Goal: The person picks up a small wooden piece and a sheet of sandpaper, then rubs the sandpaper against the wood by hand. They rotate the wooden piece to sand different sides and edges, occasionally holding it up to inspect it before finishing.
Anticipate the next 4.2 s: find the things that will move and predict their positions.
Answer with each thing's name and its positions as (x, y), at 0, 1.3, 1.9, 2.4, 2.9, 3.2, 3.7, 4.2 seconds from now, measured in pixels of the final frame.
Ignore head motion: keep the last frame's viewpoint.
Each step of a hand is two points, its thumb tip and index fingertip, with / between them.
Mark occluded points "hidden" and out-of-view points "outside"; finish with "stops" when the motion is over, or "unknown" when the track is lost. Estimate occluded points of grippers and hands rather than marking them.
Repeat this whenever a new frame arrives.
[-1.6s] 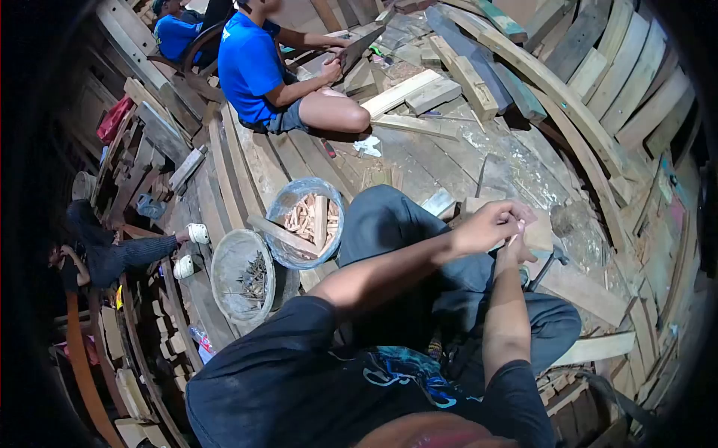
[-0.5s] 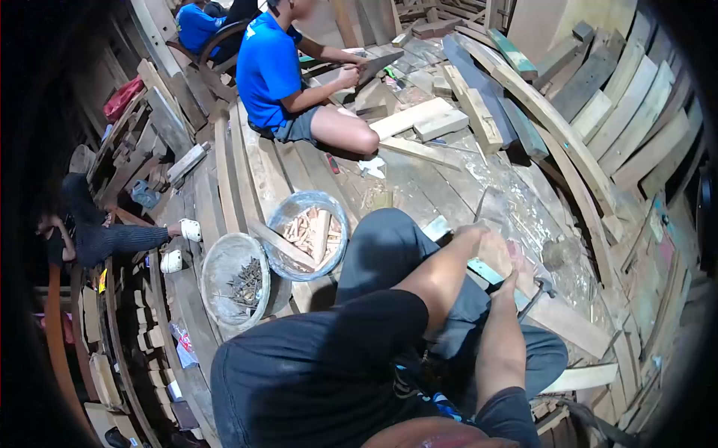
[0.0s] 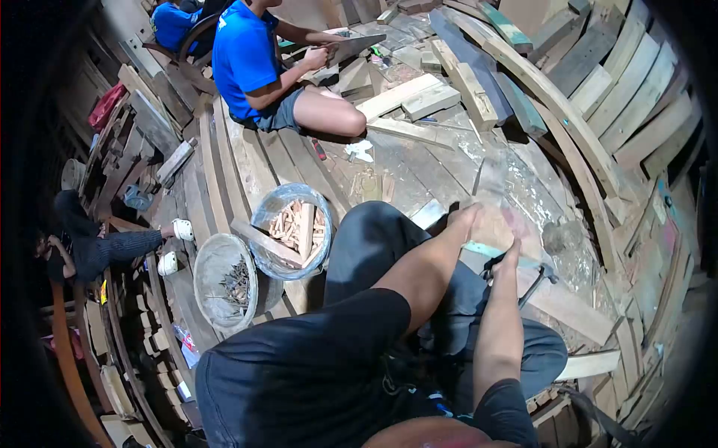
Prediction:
pink sandpaper sheet: (514, 221) (514, 221) (514, 221) (514, 221) (514, 221) (523, 258) (517, 254) (516, 251)
wide wooden block: (497, 232) (495, 250) (495, 242) stops
left hand: (481, 204)/(477, 212) (475, 206)/(466, 205) (495, 214)/(506, 203) (501, 214)/(502, 208) (510, 207)/(501, 206) (491, 235)/(488, 234) (487, 234)/(486, 232) (493, 230)/(491, 227)
right hand: (517, 236)/(504, 234) (541, 267)/(560, 262) (526, 234)/(535, 224) (484, 239)/(485, 227) (521, 236)/(524, 227) (500, 245)/(503, 238) (500, 242)/(500, 238) (499, 239)/(502, 238)

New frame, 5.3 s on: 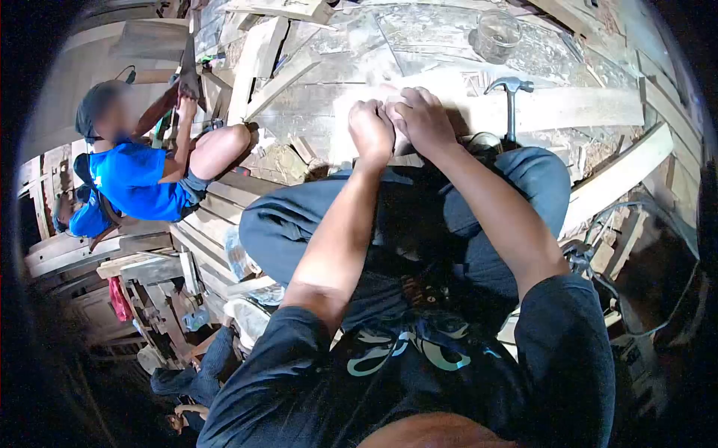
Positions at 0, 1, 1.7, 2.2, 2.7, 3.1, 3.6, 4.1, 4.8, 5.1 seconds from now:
small wooden peg: hidden hidden (333, 103) (261, 113) (208, 124) (206, 125) (228, 125) (241, 132) (246, 132) (229, 137)
pink sandpaper sheet: (395, 118) (395, 125) (378, 122) (378, 122) (378, 122) (378, 122) (378, 122) hidden hidden hidden
left hand: (381, 107)/(377, 105) (376, 113)/(375, 112) (347, 118)/(347, 93) (249, 122)/(253, 107) (205, 135)/(207, 126) (212, 142)/(207, 130) (217, 154)/(211, 141) (233, 156)/(238, 144) (240, 150)/(242, 134) (226, 149)/(234, 122)
right hand: (396, 115)/(398, 107) (402, 120)/(400, 109) (400, 120)/(398, 107) (364, 121)/(364, 114) (293, 131)/(290, 64) (294, 90)/(286, 72) (244, 117)/(250, 93) (249, 132)/(253, 103) (280, 145)/(265, 135) (269, 141)/(259, 126)

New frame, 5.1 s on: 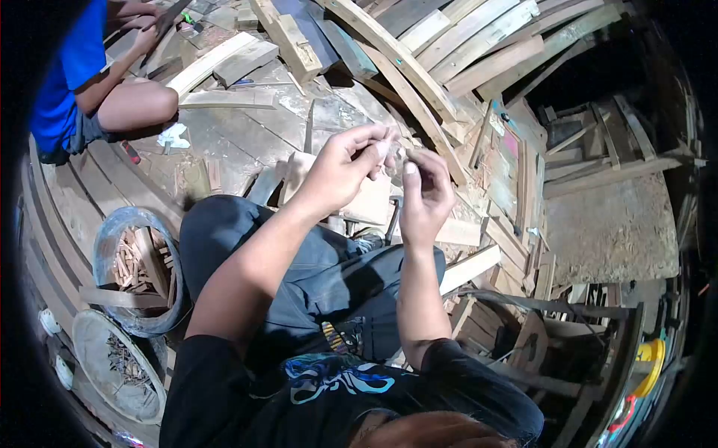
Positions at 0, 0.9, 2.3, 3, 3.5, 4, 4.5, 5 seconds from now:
small wooden peg: (387, 141) (401, 159) hidden hidden hidden hidden hidden hidden
left hand: (388, 147)/(397, 138) (393, 155)/(405, 157) (344, 176)/(340, 175) (333, 187)/(333, 181) (340, 184)/(345, 176) (342, 187)/(343, 180) (337, 179)/(339, 174) (339, 178)/(340, 174)
right hand: (406, 167)/(410, 155) (414, 158)/(413, 154) (355, 198)/(356, 187) (346, 204)/(347, 187) (351, 202)/(353, 190) stops

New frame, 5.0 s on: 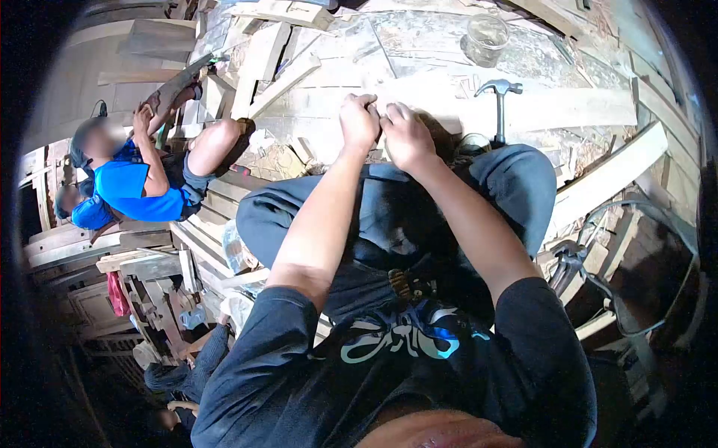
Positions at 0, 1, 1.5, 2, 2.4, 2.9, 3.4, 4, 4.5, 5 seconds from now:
small wooden peg: hidden hidden hidden hidden hidden hidden (352, 128) (359, 124) (367, 128) (377, 108)
pink sandpaper sheet: (384, 103) (381, 98) (380, 97) (379, 99) (378, 98) (374, 119) (370, 105) (370, 105) (370, 105) (389, 115)
left hand: (371, 106)/(372, 100) (367, 107)/(367, 101) (366, 110)/(366, 104) (365, 114)/(365, 108) (367, 117)/(367, 112) (366, 139)/(367, 130) (351, 133)/(356, 123) (346, 122)/(351, 120) (364, 134)/(364, 131) (369, 112)/(370, 107)
right hand: (388, 129)/(386, 120) (385, 128)/(385, 119) (385, 131)/(385, 119) (384, 134)/(382, 117) (384, 131)/(381, 115) (388, 135)/(382, 117) (362, 139)/(360, 124) (374, 133)/(368, 123) (384, 121)/(378, 114) (397, 123)/(396, 107)

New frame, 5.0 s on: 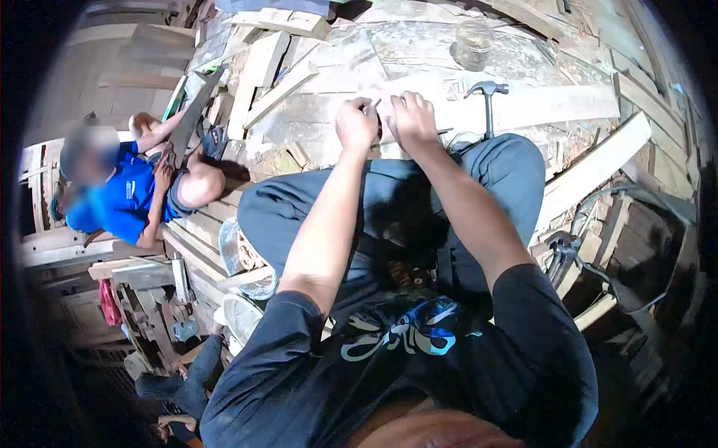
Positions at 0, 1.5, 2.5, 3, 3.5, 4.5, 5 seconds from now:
small wooden peg: (375, 105) hidden hidden hidden hidden (345, 126) (351, 117)
left hand: (367, 109)/(368, 104) (381, 103)/(378, 106) (381, 103)/(379, 104) (380, 102)/(379, 105) (381, 102)/(379, 103) (339, 131)/(334, 122) (328, 121)/(331, 115)
right hand: (393, 119)/(392, 104) (392, 112)/(394, 103) (397, 114)/(393, 102) (397, 112)/(392, 103) (394, 115)/(392, 101) (363, 133)/(362, 121) (369, 118)/(369, 117)

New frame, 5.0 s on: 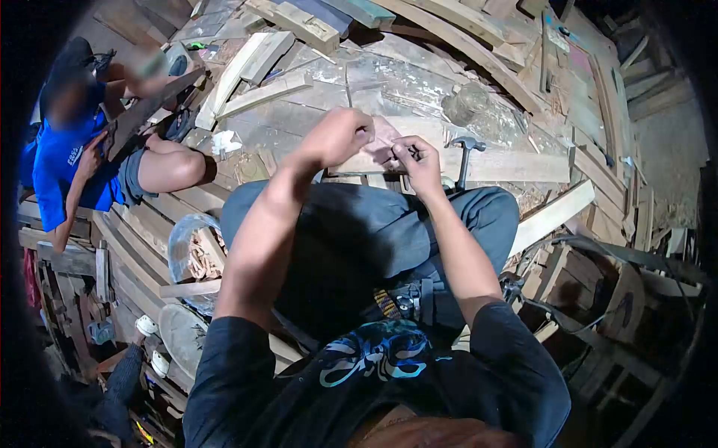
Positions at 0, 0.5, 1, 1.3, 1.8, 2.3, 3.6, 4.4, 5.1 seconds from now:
small wooden peg: (383, 141) (386, 140) (379, 152) (375, 153) (368, 143) (379, 147) hidden (377, 132) hidden
left hand: (367, 138)/(367, 133) (376, 140)/(375, 134) (371, 148)/(371, 143) (371, 148)/(370, 141) (371, 150)/(367, 140) (372, 151)/(372, 141) (353, 171)/(355, 166) (382, 135)/(377, 132) (385, 146)/(383, 142)
right hand: (394, 146)/(393, 145) (391, 146)/(392, 142) (379, 159)/(382, 153) (377, 164)/(378, 157) (415, 140)/(413, 136) (383, 153)/(381, 151) (393, 169)/(385, 162) (406, 155)/(404, 146) (397, 165)/(395, 152)

